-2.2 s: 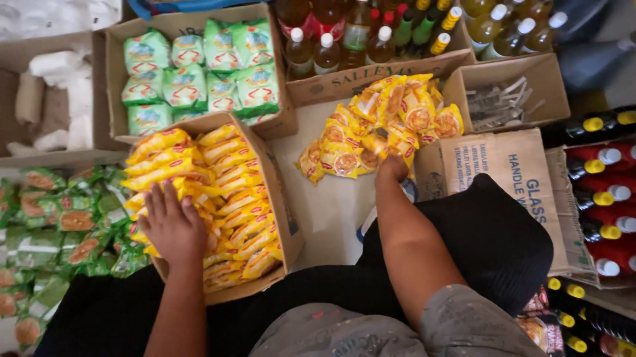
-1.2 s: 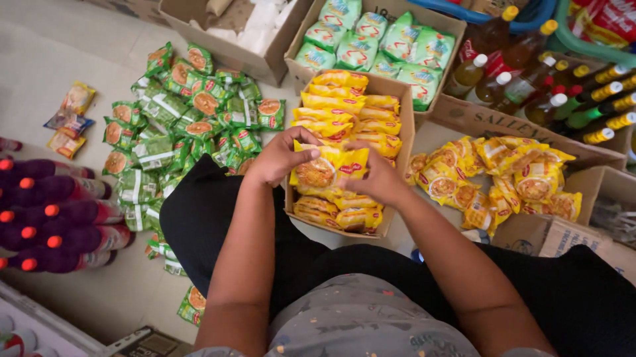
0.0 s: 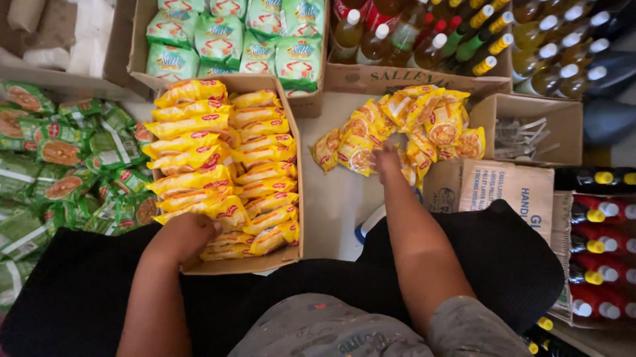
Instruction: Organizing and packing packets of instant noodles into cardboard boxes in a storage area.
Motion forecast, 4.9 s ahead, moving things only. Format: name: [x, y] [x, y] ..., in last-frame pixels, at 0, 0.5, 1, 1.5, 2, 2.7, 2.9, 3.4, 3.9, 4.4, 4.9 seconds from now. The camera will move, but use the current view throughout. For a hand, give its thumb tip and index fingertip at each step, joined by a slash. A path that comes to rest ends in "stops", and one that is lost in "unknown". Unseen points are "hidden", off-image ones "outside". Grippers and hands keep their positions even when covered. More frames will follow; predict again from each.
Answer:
yellow instant noodle packet: [358, 156] [358, 161] [339, 93] [197, 262] [177, 202] [197, 244] [209, 237] [200, 234] [198, 227] [205, 227] [203, 232]
left hand: [221, 228]/[212, 236] [224, 226]/[214, 233] [227, 220]/[216, 229] [238, 223]/[216, 185] [213, 204]/[185, 167] [184, 200]/[187, 199] [202, 214]/[202, 213] [248, 247]/[252, 238] [241, 234]/[238, 209] [219, 255]/[221, 241] [205, 256]/[215, 251]
right hand: [375, 147]/[376, 145] [366, 160]/[377, 153] [365, 103]/[366, 102] [261, 186]/[259, 180] [256, 192]/[251, 152] [239, 237]/[235, 217] [240, 230]/[235, 210] [241, 226]/[236, 213] [225, 226]/[216, 196] [232, 223]/[222, 189] [372, 142]/[374, 138]

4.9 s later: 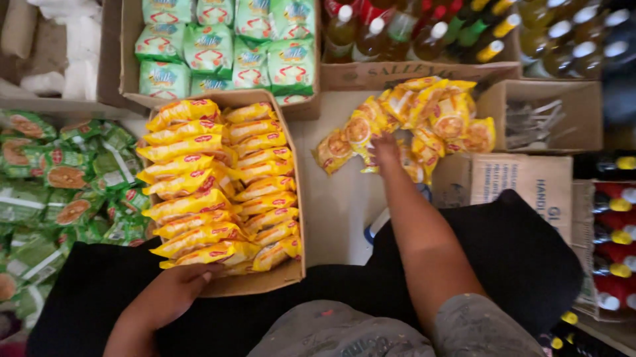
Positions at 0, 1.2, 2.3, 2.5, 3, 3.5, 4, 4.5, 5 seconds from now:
yellow instant noodle packet: [204, 256] [211, 240] hidden hidden hidden hidden hidden hidden hidden
yellow instant noodle packet: [376, 156] [256, 187] [209, 281] [208, 274] [221, 271] stops
yellow instant noodle packet: hidden hidden hidden hidden [421, 167] [413, 163] [384, 113] [193, 178] [206, 176]
left hand: [209, 279]/[220, 271] [199, 261]/[209, 254] [208, 226]/[173, 206] [211, 222]/[178, 199] [212, 221]/[183, 194] [232, 188]/[225, 158] [267, 168]/[264, 145] [223, 179]/[199, 147] [228, 182]/[201, 153]
right hand: [373, 138]/[375, 133] [299, 183]/[291, 164] [242, 284]/[232, 275] [255, 219]/[248, 210] [395, 151]/[396, 148] [424, 144]/[426, 147] [416, 76]/[421, 100] [232, 173]/[227, 130] [235, 170]/[210, 144]

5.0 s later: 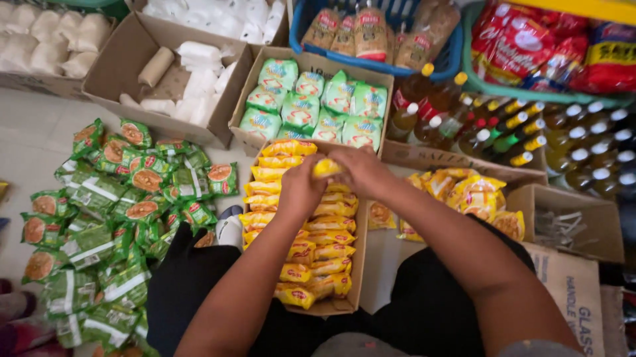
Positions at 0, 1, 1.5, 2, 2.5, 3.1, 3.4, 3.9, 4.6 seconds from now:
yellow instant noodle packet: [328, 168] [320, 156] [330, 166] [329, 172] [331, 173] [331, 176] [328, 166] stops
yellow instant noodle packet: [382, 215] [382, 215] [382, 215] [382, 215] [373, 224] [379, 207] [393, 166] [304, 176] [316, 172]
left hand: [329, 181]/[320, 156] [322, 204]/[320, 173] [323, 207]/[326, 182] [323, 209]/[326, 186] [326, 208]/[328, 187] [321, 206]/[328, 185] [315, 182]/[316, 172] [299, 160]/[309, 170] [309, 193]/[314, 191]
right hand: [335, 175]/[327, 152] [331, 163]/[319, 137] [387, 173]/[391, 164] [414, 226]/[415, 223] [383, 244]/[381, 245] [397, 218]/[389, 213] [414, 172]/[402, 163] [328, 196]/[309, 180] [332, 191]/[328, 161]

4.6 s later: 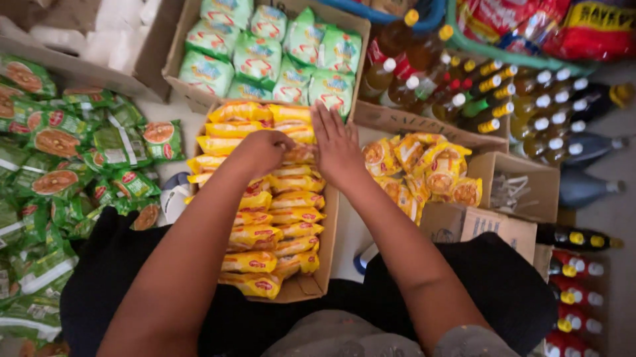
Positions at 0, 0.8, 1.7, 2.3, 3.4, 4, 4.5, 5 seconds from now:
yellow instant noodle packet: [296, 131] [321, 126] [310, 129] [305, 134] stops
yellow instant noodle packet: [390, 188] [390, 191] [391, 181] [303, 148] [323, 153] [322, 144] [313, 150] [313, 150]
yellow instant noodle packet: [411, 203] [411, 203] [411, 203] [411, 203] [411, 203] [412, 205] [398, 178] [371, 159]
left hand: [284, 150]/[290, 147] [283, 149]/[293, 147] [286, 147]/[295, 147] [282, 131]/[284, 130] [303, 164]/[309, 164] [302, 153]/[308, 157] [301, 156]/[304, 158] [301, 152]/[294, 160]
right hand: [311, 149]/[308, 113] [376, 195]/[379, 193] [389, 181]/[395, 176] [327, 153]/[325, 134] [374, 173]/[377, 168] [403, 213]/[405, 215] [420, 181]/[421, 181] [409, 144]/[412, 141]

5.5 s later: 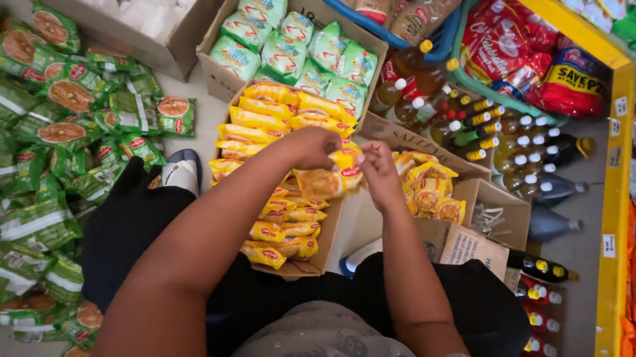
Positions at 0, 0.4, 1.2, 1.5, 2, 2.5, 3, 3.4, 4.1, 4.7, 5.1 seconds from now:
yellow instant noodle packet: [331, 175] [330, 148] [330, 149] [331, 149] [332, 148] [329, 146] [334, 147] stops
yellow instant noodle packet: [382, 166] [382, 166] [382, 166] [382, 166] [371, 171] [355, 190] [328, 166] [323, 161] [329, 164] stops
yellow instant noodle packet: hidden hidden hidden hidden hidden hidden hidden hidden [418, 184] [418, 181] [415, 153]
left hand: [332, 171]/[333, 152] [318, 149]/[326, 131] [309, 162]/[326, 116] [310, 164]/[329, 120] [315, 164]/[332, 118] [312, 161]/[327, 114] [318, 154]/[323, 127] [316, 165]/[325, 139] [314, 162]/[328, 132] [313, 154]/[328, 129] [313, 153]/[329, 127]
right hand: [357, 158]/[361, 149] [334, 162]/[339, 145] [350, 156]/[354, 153] [368, 182]/[369, 184] [371, 184]/[374, 182] [367, 192]/[363, 191] [356, 176]/[356, 154] [331, 172]/[326, 154] [378, 170]/[380, 168] [415, 192]/[416, 181] [428, 158]/[435, 154]

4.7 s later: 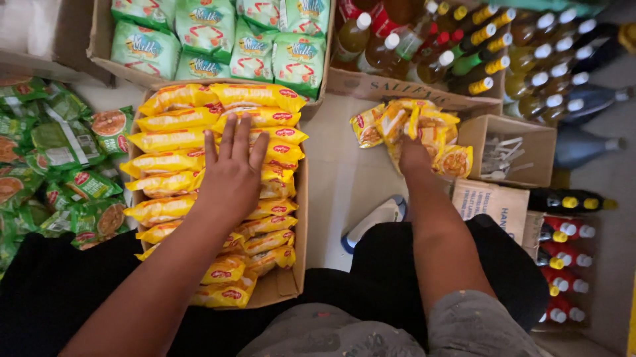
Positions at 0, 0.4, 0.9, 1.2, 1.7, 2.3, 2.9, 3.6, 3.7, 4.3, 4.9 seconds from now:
yellow instant noodle packet: [407, 134] [389, 117] [291, 236] [264, 216] [258, 214] [276, 200] [281, 198] [277, 193] [277, 191] hidden hidden
yellow instant noodle packet: hidden hidden hidden [404, 167] [404, 167] [404, 167] [404, 167] [400, 150] [396, 125] [349, 163] [278, 204]
left hand: [253, 169]/[261, 132] [251, 169]/[259, 131] [260, 194]/[263, 131] [258, 185]/[263, 133] [262, 167]/[264, 135] [265, 190]/[269, 143] [268, 216]/[272, 144] [270, 213]/[271, 140] [269, 211]/[272, 138] [301, 218]/[276, 145] [249, 236]/[248, 210]
right hand: [407, 147]/[405, 133] [407, 118]/[416, 110] [339, 233]/[316, 195] [297, 219]/[286, 193] [295, 213]/[295, 200] [291, 208]/[292, 192] [315, 160]/[312, 155] [392, 143]/[394, 141] [402, 124]/[403, 127] [424, 133]/[416, 148] [307, 203]/[307, 178]

